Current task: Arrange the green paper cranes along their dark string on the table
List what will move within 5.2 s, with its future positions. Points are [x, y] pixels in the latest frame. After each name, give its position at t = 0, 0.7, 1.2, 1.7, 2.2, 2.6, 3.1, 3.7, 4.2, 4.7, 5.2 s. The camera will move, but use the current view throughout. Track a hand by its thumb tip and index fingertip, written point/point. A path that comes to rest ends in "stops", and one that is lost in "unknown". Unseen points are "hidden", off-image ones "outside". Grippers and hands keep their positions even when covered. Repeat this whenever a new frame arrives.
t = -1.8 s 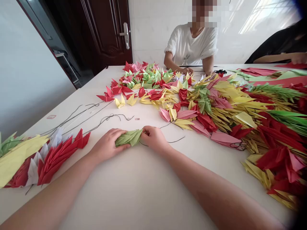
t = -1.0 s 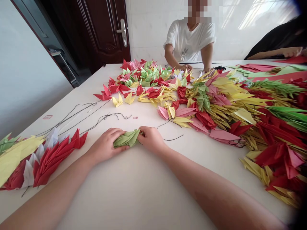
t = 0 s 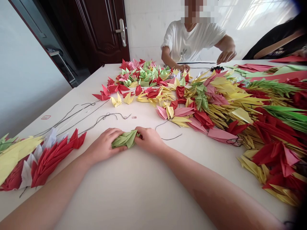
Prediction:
string of green paper cranes: [125, 139] [127, 137] [120, 134] [118, 133] [123, 135] [122, 137] [117, 135] [121, 138] [119, 137] [123, 136] [125, 136]
left hand: [127, 147]/[126, 135] [127, 146]/[125, 134] [120, 139]/[116, 128] [116, 136]/[115, 126] [116, 140]/[119, 130] [127, 144]/[125, 129] [122, 139]/[118, 130] [129, 144]/[125, 132] [116, 148]/[115, 122] [122, 142]/[120, 133] [111, 135]/[108, 117]
right hand: [136, 137]/[135, 139] [140, 121]/[142, 125] [142, 121]/[144, 125] [133, 140]/[138, 142] [135, 130]/[138, 136] [129, 134]/[132, 138] [135, 135]/[144, 141] [128, 131]/[130, 130] [131, 134]/[131, 131] [133, 129]/[131, 128] [134, 132]/[133, 128]

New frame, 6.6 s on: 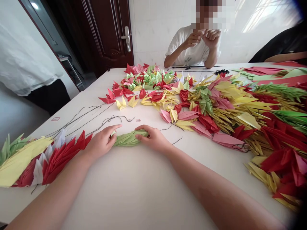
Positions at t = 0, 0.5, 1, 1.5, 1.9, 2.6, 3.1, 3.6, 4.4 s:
string of green paper cranes: [128, 139] [129, 139] [130, 138] [132, 139] [130, 138] [129, 145] [107, 144] hidden hidden
left hand: [116, 134]/[121, 126] [122, 136]/[119, 137] [131, 142]/[127, 133] [124, 138]/[128, 134] [124, 137]/[125, 137] [135, 157]/[135, 132] [131, 146]/[128, 135] [99, 135]/[113, 120] [95, 159]/[109, 122]
right hand: [136, 136]/[136, 131] [136, 136]/[135, 132] [140, 133]/[134, 132] [145, 130]/[133, 132] [139, 136]/[133, 131] [135, 142]/[134, 141] [125, 121]/[129, 120] [85, 68]/[84, 68] [51, 91]/[58, 92]

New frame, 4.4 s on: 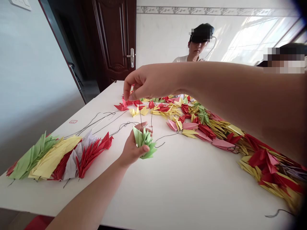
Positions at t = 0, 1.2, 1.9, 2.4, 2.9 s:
string of green paper cranes: [145, 142] [142, 153] [106, 150] [103, 167] [103, 167]
left hand: [149, 145]/[146, 123] [141, 162]/[136, 142] [105, 157]/[98, 141] [130, 149]/[121, 129] [176, 150]/[169, 138]
right hand: [130, 98]/[126, 99] [200, 97]/[203, 94] [118, 100]/[116, 98] [230, 153]/[220, 151] [280, 169]/[270, 163]

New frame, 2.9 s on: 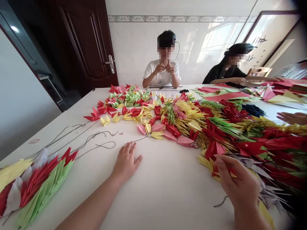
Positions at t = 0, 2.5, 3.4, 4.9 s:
string of green paper cranes: [169, 112] [136, 147] [135, 154] [130, 153]
left hand: [141, 156]/[136, 144] [105, 144]/[117, 134] [118, 154]/[119, 150] [104, 150]/[109, 142]

